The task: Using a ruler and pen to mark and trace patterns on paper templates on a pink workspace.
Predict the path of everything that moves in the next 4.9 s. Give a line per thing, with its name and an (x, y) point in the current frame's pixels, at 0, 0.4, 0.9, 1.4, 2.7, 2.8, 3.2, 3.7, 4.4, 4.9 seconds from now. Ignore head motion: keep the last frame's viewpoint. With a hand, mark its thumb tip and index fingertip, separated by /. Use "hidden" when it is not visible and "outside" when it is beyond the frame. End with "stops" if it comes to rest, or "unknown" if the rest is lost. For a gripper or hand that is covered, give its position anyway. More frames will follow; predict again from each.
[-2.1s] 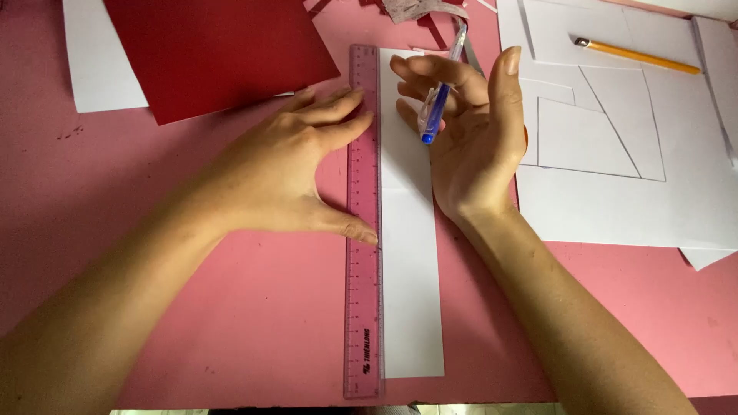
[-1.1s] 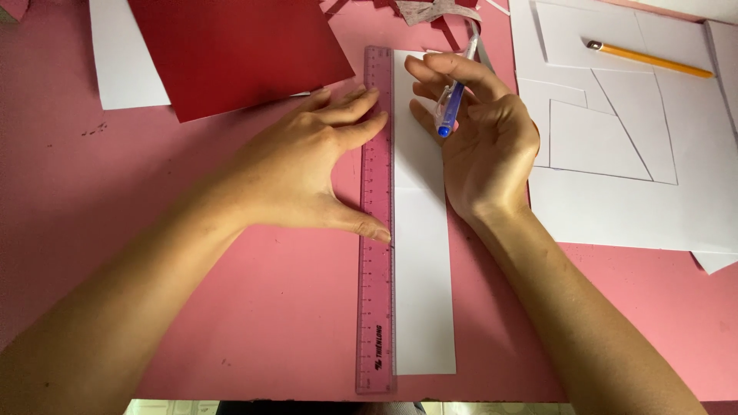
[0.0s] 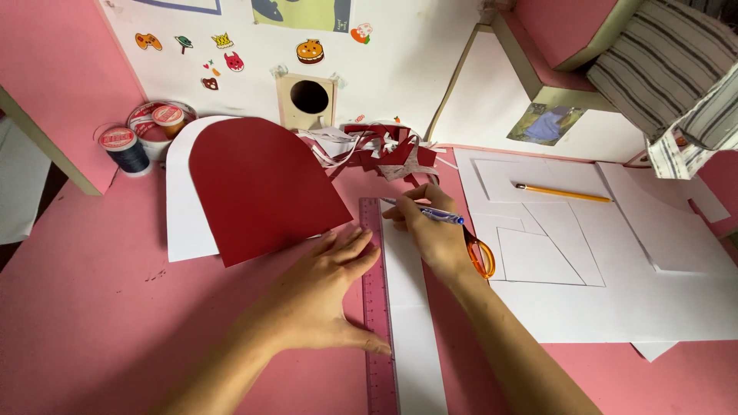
pink transparent ruler: (376, 311) (376, 312) (374, 316) (377, 325) (377, 323) (377, 323) (375, 328) (378, 319) (360, 324) (302, 307)
blue ballpoint pen: (427, 212) (421, 209) (421, 230) (438, 304) outside (455, 402) (428, 259) (427, 190) (431, 286) outside
white paper strip: (408, 308) (408, 308) (408, 308) (408, 308) (408, 308) (408, 308) (408, 308) (408, 308) (395, 316) (413, 386)
left hand: (389, 355)/(377, 246) (388, 356)/(379, 244) (387, 358)/(380, 243) (386, 353)/(375, 248) (389, 352)/(376, 251) (389, 353)/(376, 252) (387, 366)/(374, 255) (391, 367)/(374, 255) (365, 280)/(366, 236) (309, 294)/(299, 283)
right hand: (399, 198)/(398, 204) (396, 200)/(395, 206) (397, 223)/(393, 228) (408, 300)/(410, 306) (407, 387)/outside (403, 373)/outside (395, 235)/(394, 289) (406, 167)/(388, 204) (402, 263)/(396, 259) (467, 403)/(410, 368)

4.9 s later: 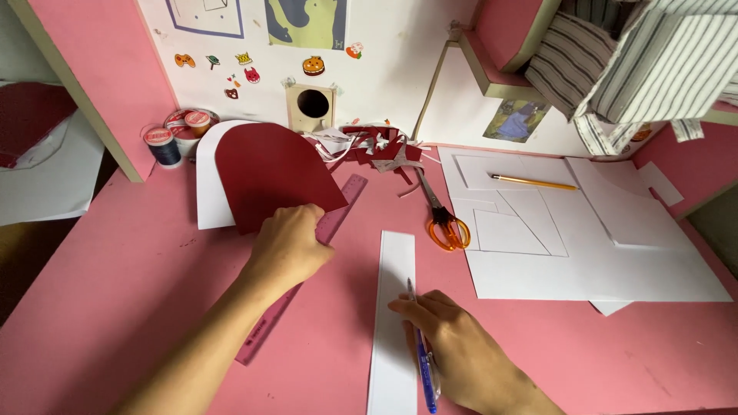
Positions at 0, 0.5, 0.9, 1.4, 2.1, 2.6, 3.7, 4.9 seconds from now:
pink transparent ruler: (306, 263) (314, 245) (305, 247) (317, 235) (379, 324) (383, 306) (364, 285) (364, 288)
blue ballpoint pen: (421, 346) (398, 388) (381, 390) (367, 342) (451, 221) (432, 264) (408, 230) (408, 232)
white paper strip: (394, 329) (399, 344) (347, 389) (367, 351) (405, 310) (408, 302) (392, 275) (392, 277)
left hand: (311, 254)/(303, 242) (320, 262)/(323, 247) (318, 254)/(325, 257) (329, 239)/(317, 247) (383, 291)/(380, 227) (397, 322)/(397, 261) (372, 317)/(366, 220) (369, 312)/(368, 218)
right hand: (436, 335)/(389, 306) (432, 396)/(366, 377) outside/(378, 362) (388, 353)/(406, 348) (460, 253)/(468, 259) (414, 263)/(423, 250) (388, 238)/(396, 225) (391, 240)/(396, 225)

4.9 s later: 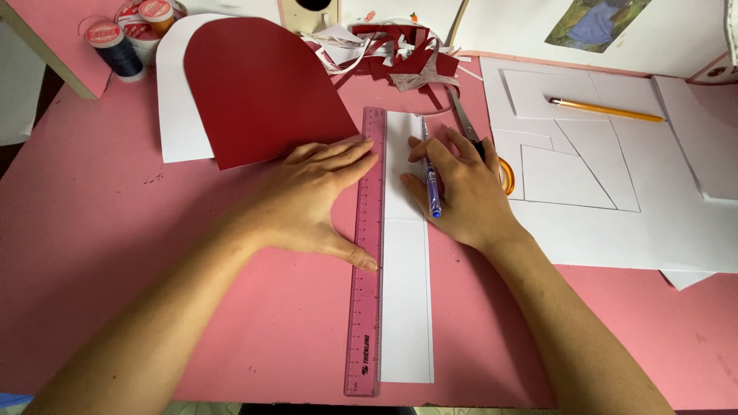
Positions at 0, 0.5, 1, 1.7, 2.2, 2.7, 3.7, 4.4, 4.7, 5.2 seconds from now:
blue ballpoint pen: (430, 171) (431, 172) (430, 169) (494, 155) (417, 151) (421, 156) (422, 158) (424, 158) (423, 158) (460, 135)
right hand: (407, 180)/(415, 161) (407, 182)/(416, 160) (406, 181)/(415, 160) (490, 115)/(457, 134) (397, 154)/(392, 142) (398, 183)/(396, 153) (399, 185)/(397, 150) (399, 186)/(397, 153) (399, 186)/(397, 153) (445, 88)/(409, 116)

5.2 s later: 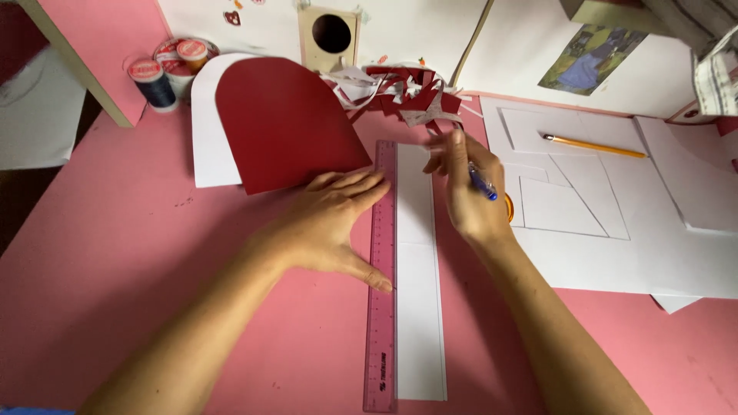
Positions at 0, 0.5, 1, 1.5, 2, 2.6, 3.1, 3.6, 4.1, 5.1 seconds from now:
pink transparent ruler: (382, 263) (382, 259) (381, 259) (381, 261) (383, 260) (384, 262) (383, 260) (382, 262) (379, 260) (374, 249)
blue ballpoint pen: (467, 169) (436, 154) (436, 154) (444, 198) (455, 340) outside (473, 399) (450, 304) (447, 157) (537, 154)
left hand: (388, 291)/(389, 181) (395, 296)/(385, 183) (392, 297)/(385, 183) (392, 300)/(386, 185) (388, 290)/(388, 179) (391, 292)/(389, 179) (391, 289)/(389, 179) (393, 299)/(385, 188) (392, 298)/(383, 183) (375, 267)/(385, 182)
right hand: (455, 131)/(421, 152) (412, 139)/(421, 146) (415, 145)/(421, 152) (420, 191)/(425, 199) (420, 328)/(435, 345) outside (437, 410)/outside (422, 341)/(428, 334) (405, 171)/(427, 176) (520, 156)/(514, 138)

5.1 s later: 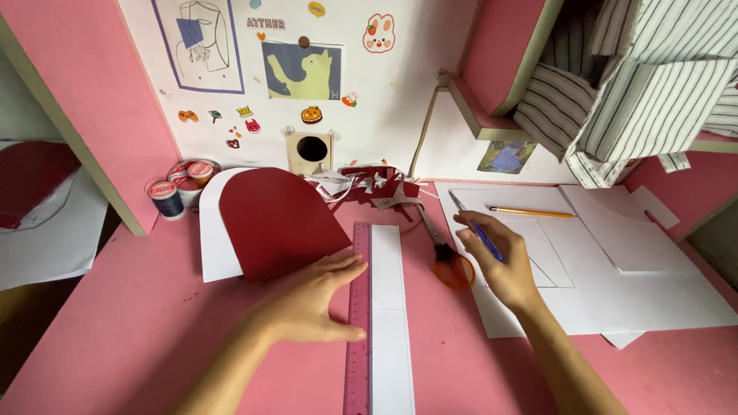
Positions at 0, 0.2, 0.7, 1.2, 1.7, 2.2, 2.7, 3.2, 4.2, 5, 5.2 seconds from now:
pink transparent ruler: (359, 320) (362, 319) (320, 332) (312, 325) (433, 279) (534, 261) stops
blue ballpoint pen: (476, 228) (489, 224) (487, 217) (486, 221) (506, 247) stops
white paper strip: (390, 311) (393, 313) (363, 323) (360, 347) (360, 347) (361, 335) (383, 298) (399, 279) (416, 270) (413, 247) (413, 247)
red arch-shaped card: (280, 222) (280, 222) (280, 222) (280, 222) (280, 222) (280, 222) (280, 222) (280, 222) (265, 208) (355, 225) (277, 168)
white arch-shaped paper: (213, 231) (213, 231) (213, 231) (213, 231) (213, 231) (213, 231) (213, 231) (213, 231) (280, 268) (358, 337) (362, 328)
orange-handled scissors: (445, 252) (445, 252) (445, 252) (445, 252) (445, 252) (445, 252) (445, 252) (445, 252) (491, 262) (488, 255) (488, 255)
left hand: (361, 336)/(363, 261) (380, 295)/(357, 264) (356, 311)/(328, 282) (333, 320)/(330, 290) (441, 250)/(415, 242) (384, 327)/(354, 259) (400, 278)/(387, 262) (404, 276)/(399, 253) (248, 212)/(234, 203) (341, 225)/(342, 228) (265, 181)/(261, 175)
right hand: (462, 232)/(457, 217) (497, 217)/(477, 214) (486, 238)/(473, 227) (493, 246)/(479, 234) (434, 274)/(419, 253) (524, 250)/(529, 244) (424, 260)/(425, 240) (415, 276)/(415, 273) (428, 255)/(424, 255) (431, 266)/(427, 250) (426, 279)/(423, 262)

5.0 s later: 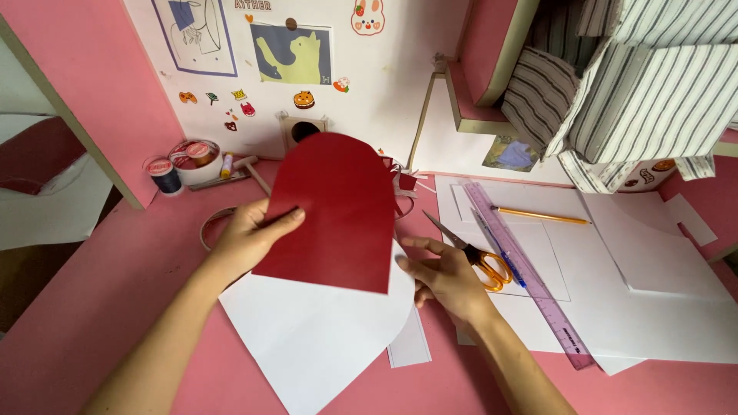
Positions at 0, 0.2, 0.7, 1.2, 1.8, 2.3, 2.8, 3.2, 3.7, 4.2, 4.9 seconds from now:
pink transparent ruler: (522, 267) (522, 267) (522, 267) (522, 267) (526, 271) (464, 289) (322, 341) (318, 356) (309, 362) (303, 349) (305, 354)
blue ballpoint pen: (499, 250) (499, 250) (499, 250) (499, 250) (499, 250) (499, 250) (499, 250) (508, 238) (369, 247) (374, 245) (358, 247)
white paper strip: (406, 329) (406, 329) (406, 329) (385, 220) (375, 222) stops
red arch-shaped card: (331, 217) (257, 154) (261, 208) stops
white arch-shaped paper: (317, 329) (326, 320) (343, 349) (360, 360) (361, 360) (388, 343) stops
left hand: (305, 215)/(307, 218) (234, 166)/(234, 160) (344, 257)/(354, 253) (393, 256)/(388, 228) (317, 363)/(328, 287) (344, 298)/(355, 262) (305, 308)/(293, 238) (301, 328)/(321, 304) (309, 382)/(320, 284) (306, 379)/(309, 279) (307, 381)/(310, 278)
right hand: (401, 265)/(404, 248) (396, 278)/(400, 260) (440, 337)/(435, 308) (459, 355)/(457, 333) (535, 316)/(558, 290) (489, 327)/(475, 343) (503, 249)/(518, 242) (514, 255)/(518, 250) (353, 253)/(356, 242) (358, 255)/(366, 254) (339, 267)/(344, 260)

